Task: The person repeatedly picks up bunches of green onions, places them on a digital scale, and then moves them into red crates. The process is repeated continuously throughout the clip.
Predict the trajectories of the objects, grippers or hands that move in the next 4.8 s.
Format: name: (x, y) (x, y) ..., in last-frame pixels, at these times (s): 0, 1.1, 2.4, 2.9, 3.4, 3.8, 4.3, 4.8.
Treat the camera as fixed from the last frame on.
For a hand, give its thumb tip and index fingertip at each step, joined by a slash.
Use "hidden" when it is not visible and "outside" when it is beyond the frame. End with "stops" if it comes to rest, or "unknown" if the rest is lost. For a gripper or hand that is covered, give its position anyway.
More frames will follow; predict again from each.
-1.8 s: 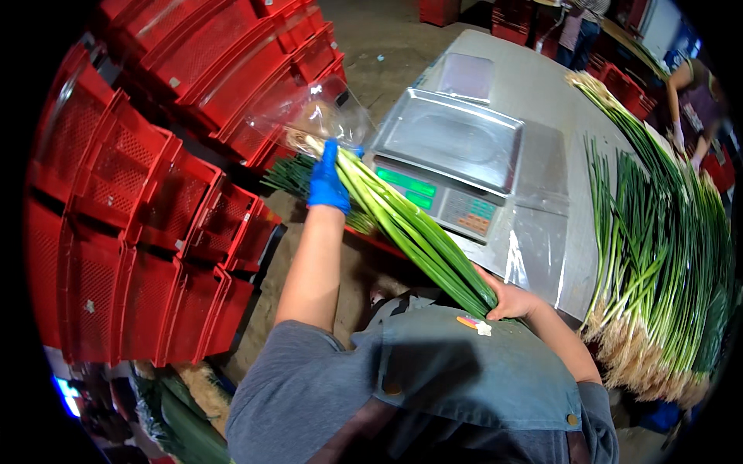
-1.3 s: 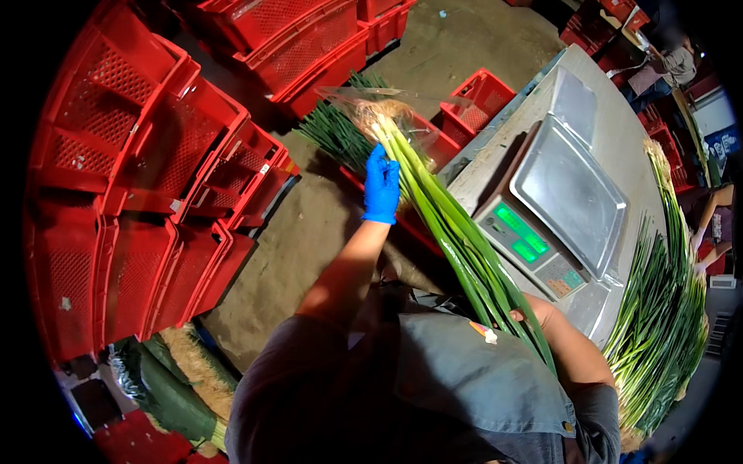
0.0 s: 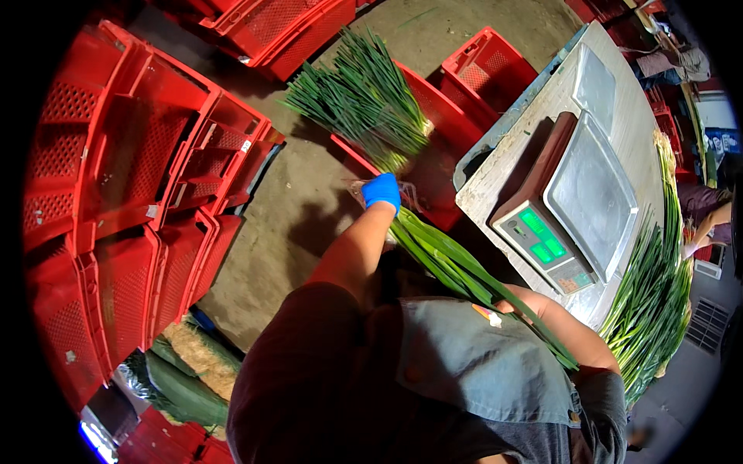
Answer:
bunch of green onions: (447, 255) (477, 256) (506, 83) (470, 68) hidden hidden hidden hidden
clear plastic bag: (369, 191) (410, 190) hidden hidden hidden hidden hidden hidden
left hand: (396, 189)/(390, 182) (460, 238)/(452, 234) (484, 90)/(481, 89) (461, 68)/(460, 66) (386, 57)/(387, 54) (639, 269)/(649, 254) (591, 336)/(594, 329) (585, 341)/(576, 345)
right hand: (495, 315)/(472, 297) (492, 258)/(471, 266) (565, 265)/(556, 251) (485, 365)/(480, 369) (551, 385)/(559, 388) (604, 341)/(617, 347) (615, 340)/(613, 341) (603, 333)/(597, 333)

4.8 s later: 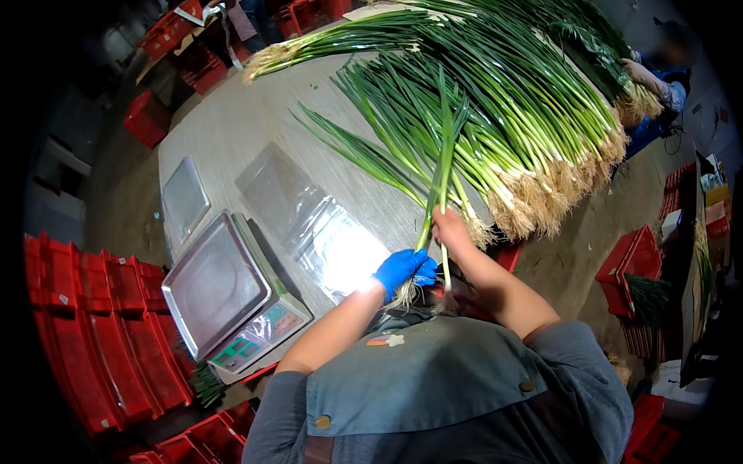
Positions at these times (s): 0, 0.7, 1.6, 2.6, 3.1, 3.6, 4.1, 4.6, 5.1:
bunch of green onions: (439, 191) (333, 157) (365, 204) (367, 198) (375, 209) (370, 209) (375, 213) (366, 207) (365, 199)
left hand: (425, 252)/(433, 263) (385, 251)/(396, 245) (399, 245)/(409, 248) (409, 242)/(413, 242) (402, 243)/(405, 245) (401, 248)/(409, 249) (401, 260)/(408, 258) (401, 262)/(412, 268) (402, 254)/(417, 254)
right hand: (432, 208)/(430, 218) (332, 182)/(334, 161) (395, 233)/(399, 234) (421, 221)/(433, 210) (408, 244)/(408, 246) (404, 226)/(408, 232) (394, 233)/(391, 236) (385, 245)/(387, 247) (491, 197)/(500, 180)

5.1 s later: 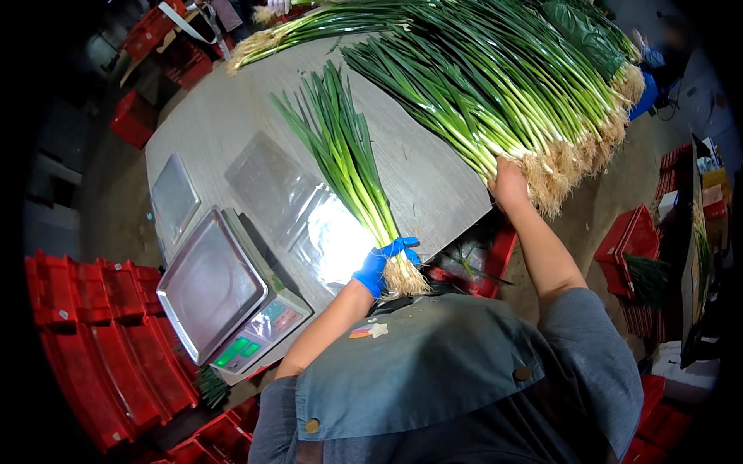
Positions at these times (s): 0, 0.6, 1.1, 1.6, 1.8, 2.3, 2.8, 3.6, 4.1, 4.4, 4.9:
bunch of green onions: (360, 186) (378, 188) (375, 187) (363, 186) (366, 186) (372, 174) (230, 217) (212, 279) (212, 286) (217, 282) (217, 282)
thin green onion: hidden hidden (398, 198) (384, 176) (384, 176) (384, 176) (384, 176) (384, 176) (384, 176) (384, 176) (400, 155)
thick green onion: hidden hidden hidden (455, 137) (438, 141) stops
left hand: (401, 241)/(416, 240) (406, 237)/(411, 237) (402, 236)/(412, 234) (394, 234)/(409, 234) (399, 237)/(415, 233) (409, 242)/(418, 242) (153, 299)/(167, 232) (182, 404)/(192, 378) (189, 392)/(200, 369) (207, 396)/(222, 386) (215, 388)/(218, 384)
right hand: (491, 179)/(499, 161) (410, 224)/(412, 221) (414, 215)/(416, 210) (463, 170)/(469, 159) (421, 189)/(420, 191) (379, 215)/(356, 209) (306, 286)/(290, 267) (245, 276)/(208, 249) (249, 286)/(197, 267) (268, 229)/(260, 178) (418, 193)/(433, 180)

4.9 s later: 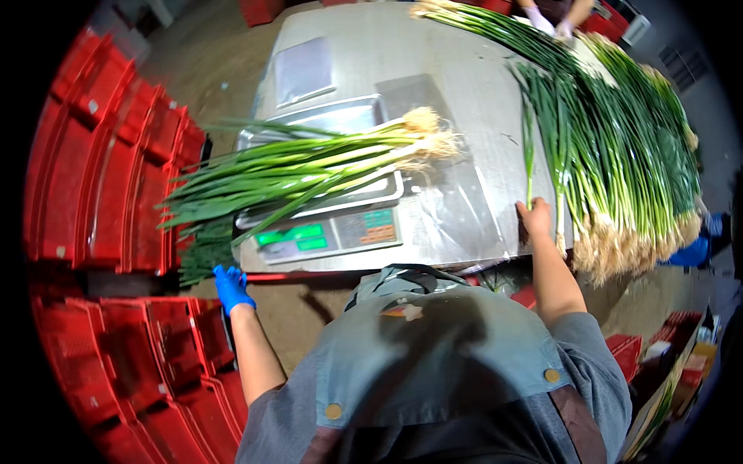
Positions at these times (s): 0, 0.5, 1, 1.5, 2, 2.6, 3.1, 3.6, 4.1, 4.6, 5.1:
bunch of green onions: (319, 168) (319, 168) (319, 168) (319, 168) (319, 168) (319, 168) (319, 168) (319, 168) (301, 165) (301, 170) (294, 170)
thick green onion: (557, 174) (557, 174) (550, 176) (541, 163) stops
single green onion: hidden hidden hidden (616, 185) (611, 171) (511, 117) (308, 150) hidden hidden hidden hidden
left hand: (216, 265)/(220, 264) (221, 267)/(231, 267) (217, 272)/(224, 272) (212, 283)/(218, 283) (231, 291)/(239, 297) (263, 305)/(270, 305) (253, 338)/(259, 335) (227, 326)/(225, 325) (347, 176)/(311, 126) (352, 179)/(354, 138) (361, 171)/(352, 126)
right hand: (520, 205)/(534, 203) (536, 189)/(532, 184) (549, 223)/(554, 217) (614, 211)/(624, 207) (608, 200)/(611, 202) (515, 175)/(516, 157) (382, 149)/(371, 139) (528, 150)/(533, 139) (492, 168)/(499, 156) (385, 143)/(384, 133) (377, 140)/(387, 136)

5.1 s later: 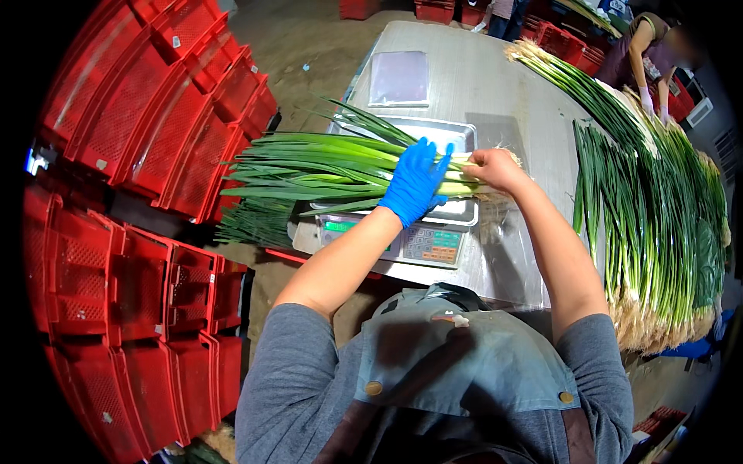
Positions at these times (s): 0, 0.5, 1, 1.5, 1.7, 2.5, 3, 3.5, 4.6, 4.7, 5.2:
bunch of green onions: (371, 169) (373, 168) (382, 167) (382, 167) (382, 167) (382, 167) (383, 170) (377, 171) (389, 172) (404, 176) (650, 284)
slender green onion: (395, 135) (458, 106) (617, 209) (584, 210) (583, 217) (576, 238) stops
left hand: (444, 191)/(451, 148) (441, 199)/(442, 164) (501, 213)/(498, 162) (586, 271)/(582, 271) (595, 262)/(594, 269) (579, 255)/(571, 214) (439, 205)/(449, 140) (447, 196)/(440, 142) (441, 179)/(454, 153) (464, 186)/(479, 156) unknown
right hand: (465, 167)/(473, 167) (497, 142)/(490, 135) (613, 229)/(608, 222) (574, 295)/(571, 295) (600, 308)/(596, 302) (567, 393)/(567, 390) (578, 234)/(568, 214) (519, 181)/(525, 173) (462, 189)/(450, 194) (470, 169)/(458, 171) (720, 161)/(709, 138)

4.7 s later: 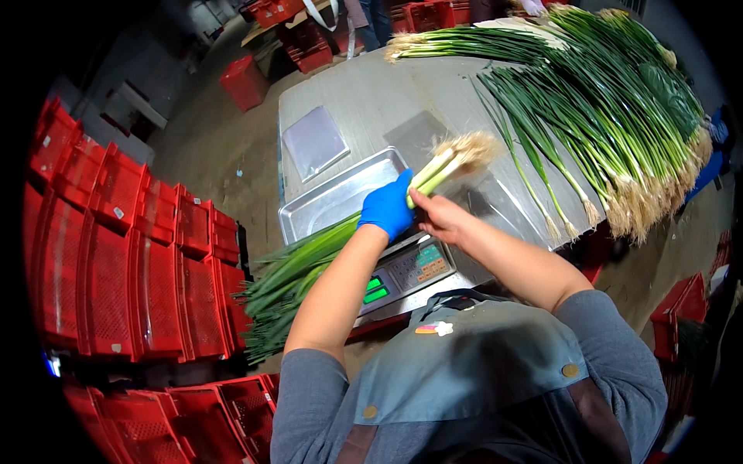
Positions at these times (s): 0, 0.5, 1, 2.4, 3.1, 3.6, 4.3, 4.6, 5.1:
bunch of green onions: (366, 223) (613, 176) (593, 222) (534, 262) (546, 264) (546, 265) (548, 255) (527, 265) (539, 263)
left hand: (412, 203)/(409, 170) (632, 123)/outside (513, 261)/(505, 240) (507, 252)/(499, 250) (500, 236)/(491, 243) (507, 248)/(499, 245) (511, 245)/(506, 246) (500, 232)/(501, 235) (530, 247)/(527, 245)
right hand: (405, 188)/(399, 195) (584, 18)/(566, 5) (579, 223)/(581, 214) (538, 266)/(535, 262) (549, 272)/(546, 266) (551, 271)/(547, 265) (550, 276)/(547, 263) (537, 288)/(539, 273) (542, 284)/(541, 281)

